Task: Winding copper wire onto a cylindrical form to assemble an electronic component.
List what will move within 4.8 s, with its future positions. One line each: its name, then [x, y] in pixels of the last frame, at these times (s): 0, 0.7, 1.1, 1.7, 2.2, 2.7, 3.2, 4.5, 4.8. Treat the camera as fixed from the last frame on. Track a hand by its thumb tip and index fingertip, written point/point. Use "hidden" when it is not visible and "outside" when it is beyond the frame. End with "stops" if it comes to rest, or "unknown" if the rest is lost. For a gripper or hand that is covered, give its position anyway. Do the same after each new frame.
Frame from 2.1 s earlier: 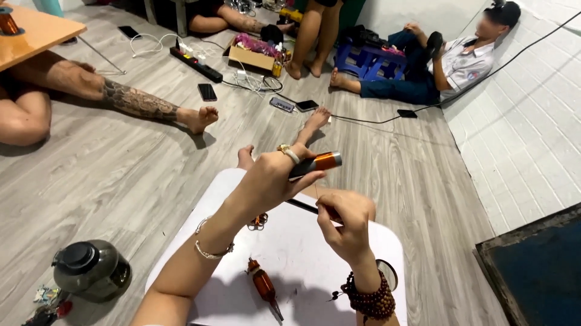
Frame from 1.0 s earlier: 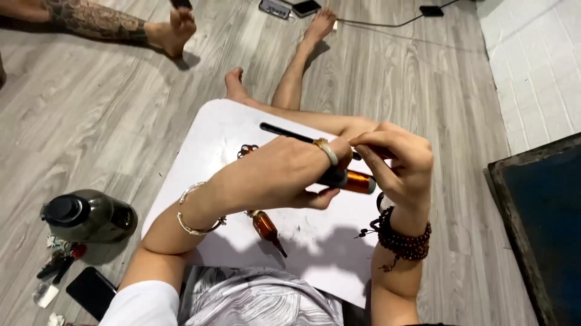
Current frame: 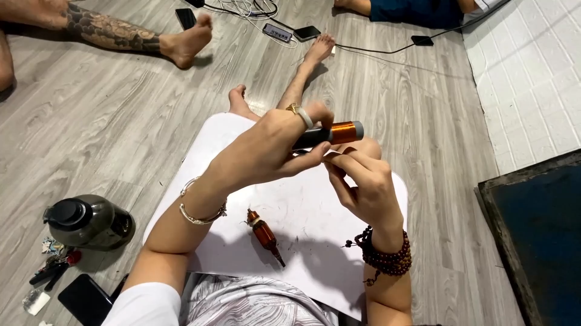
gray tube wound with copper wire: [327, 135] [335, 164] [341, 182] [342, 192] [328, 145] [316, 111] [307, 96] [336, 140] [339, 144]
left hand: [326, 147]/[325, 126] [338, 179]/[331, 155] [334, 189]/[341, 175] [345, 217]/[338, 181] [329, 155]/[332, 136] [312, 129]/[331, 98] [311, 116]/[326, 83] [335, 149]/[335, 126] [338, 155]/[335, 133]
right hand: [330, 168]/[327, 162] [330, 156]/[325, 155] [345, 136]/[339, 137] [341, 149]/[331, 145] [342, 155]/[338, 151] [336, 150]/[330, 156] [340, 145]/[331, 149] [364, 160]/[353, 163] [366, 162]/[356, 165]

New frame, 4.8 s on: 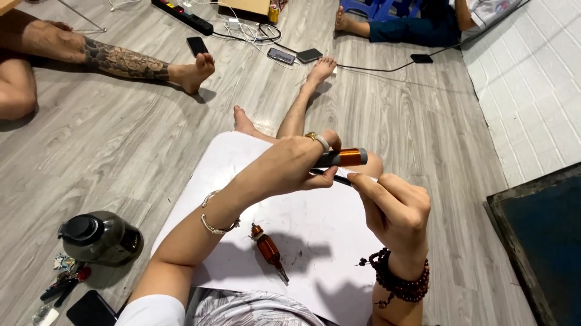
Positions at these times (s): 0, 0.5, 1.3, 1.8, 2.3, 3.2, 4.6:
gray tube wound with copper wire: [334, 158] [340, 167] [347, 207] [340, 194] [340, 193] [338, 209] [333, 157]
left hand: [334, 168]/[330, 148] [334, 177]/[335, 157] [343, 218]/[333, 197] [344, 209]/[353, 181] [338, 203]/[349, 179] [338, 218]/[338, 197] [345, 168]/[339, 146]
right hand: [359, 175]/[349, 178] [361, 175]/[352, 177] [355, 170]/[351, 175] [335, 163]/[335, 166] [335, 150]/[331, 152] [348, 149]/[342, 136] [337, 173]/[328, 173]

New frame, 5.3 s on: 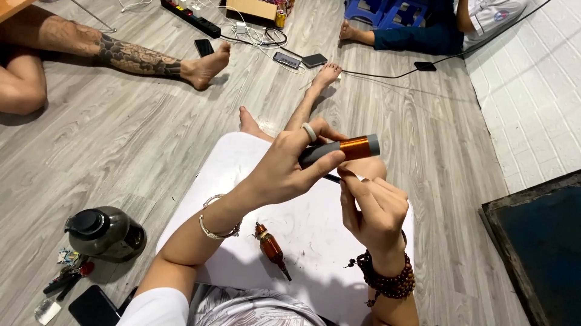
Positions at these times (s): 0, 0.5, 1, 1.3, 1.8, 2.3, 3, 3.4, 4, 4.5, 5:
gray tube wound with copper wire: [338, 151] [334, 152] [331, 143] [334, 144] [345, 190] [354, 218] [336, 203] [327, 195] [324, 184] [316, 186] [297, 173]
left hand: [340, 157]/[342, 146] [333, 167]/[357, 142] [336, 155]/[349, 132] [330, 153]/[355, 131] [330, 202]/[343, 182] [340, 221]/[342, 207] [331, 217]/[343, 190] [322, 211]/[329, 180] [324, 195]/[327, 169] [318, 199]/[315, 173] [305, 185]/[295, 157]
right hand: [346, 177]/[343, 177] [347, 175]/[344, 182] [346, 178]/[341, 177] [351, 181]/[346, 178] [361, 180]/[360, 179] [362, 202]/[363, 196] [326, 185]/[328, 185] [323, 172]/[325, 181] [337, 158]/[338, 165] [334, 154]/[333, 157] [340, 154]/[336, 154]

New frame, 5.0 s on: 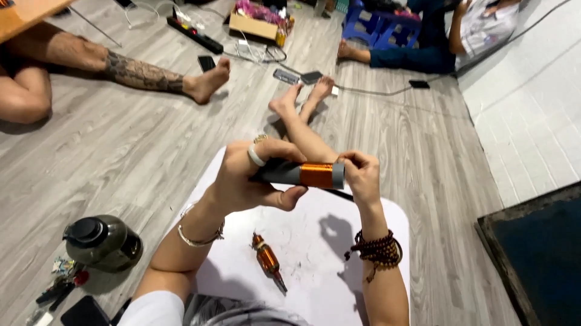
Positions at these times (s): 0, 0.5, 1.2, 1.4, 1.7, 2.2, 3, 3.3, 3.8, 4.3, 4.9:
gray tube wound with copper wire: [300, 174] [295, 158] [329, 187] [330, 192] [332, 200] [328, 209] [310, 201] [293, 181] [294, 169] [271, 150] [328, 169]
left hand: [307, 185]/[298, 160] [301, 169]/[294, 143] [331, 195]/[333, 172] [333, 200]/[335, 177] [332, 209]/[334, 186] [322, 229]/[327, 199] [310, 215]/[311, 187] [295, 193]/[292, 169] [298, 180]/[294, 156] [284, 161]/[274, 133] [325, 180]/[330, 156]
right hand: [340, 161]/[336, 161] [348, 164]/[351, 136] [330, 189]/[332, 179] [330, 174]/[334, 178] [337, 162]/[338, 166] [340, 166]/[339, 164] [342, 156]/[342, 160] [343, 158]/[344, 160] [350, 156]/[349, 159] [354, 157]/[352, 149] [326, 184]/[323, 197]

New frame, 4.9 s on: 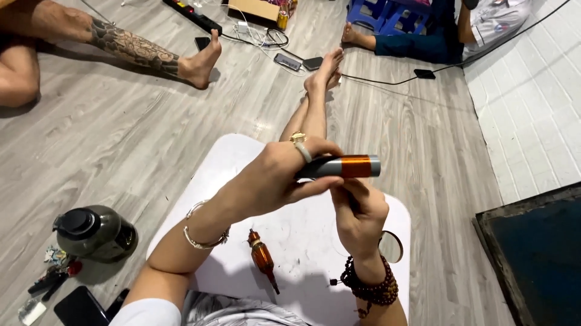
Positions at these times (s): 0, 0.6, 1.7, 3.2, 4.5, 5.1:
gray tube wound with copper wire: [339, 167] [341, 197] [339, 152] [336, 157] [347, 188] [347, 185]
left hand: [335, 178]/[341, 153] [328, 208]/[328, 189] [342, 168]/[357, 127] [336, 175]/[346, 149] [345, 205]/[349, 189] [334, 206]/[342, 190]
right hand: [334, 180]/[329, 193] [353, 186]/[354, 184] [342, 192]/[336, 189] [348, 196]/[343, 195] [345, 201]/[375, 160] [349, 202]/[375, 157]

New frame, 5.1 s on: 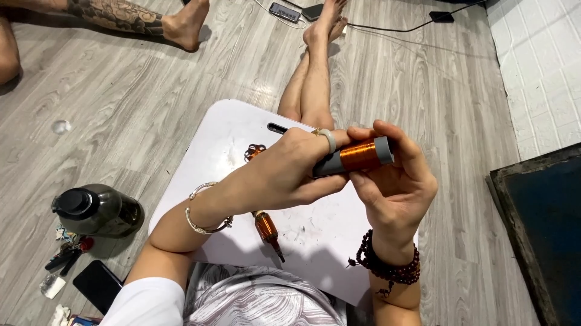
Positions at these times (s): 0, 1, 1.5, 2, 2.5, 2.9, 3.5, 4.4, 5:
gray tube wound with copper wire: [350, 158] [364, 165] [360, 156] [319, 112] [290, 140] [220, 120] [276, 130] [299, 150] [280, 133]
left hand: [336, 182]/[345, 164] [359, 171]/[344, 163] [357, 176]/[376, 134] [331, 134]/[339, 118] [310, 154]/[309, 135] [269, 126]/[237, 106] [299, 140]/[290, 118] [312, 137]/[311, 135] [297, 120]/[301, 117]
right hand: [353, 177]/[382, 126] [360, 172]/[384, 148] [382, 163]/[405, 115] [342, 155]/[335, 152] [361, 175]/[357, 171] [377, 178]/[378, 172] [391, 173]/[395, 171] [386, 141]/[383, 146] [387, 127]/[384, 128]

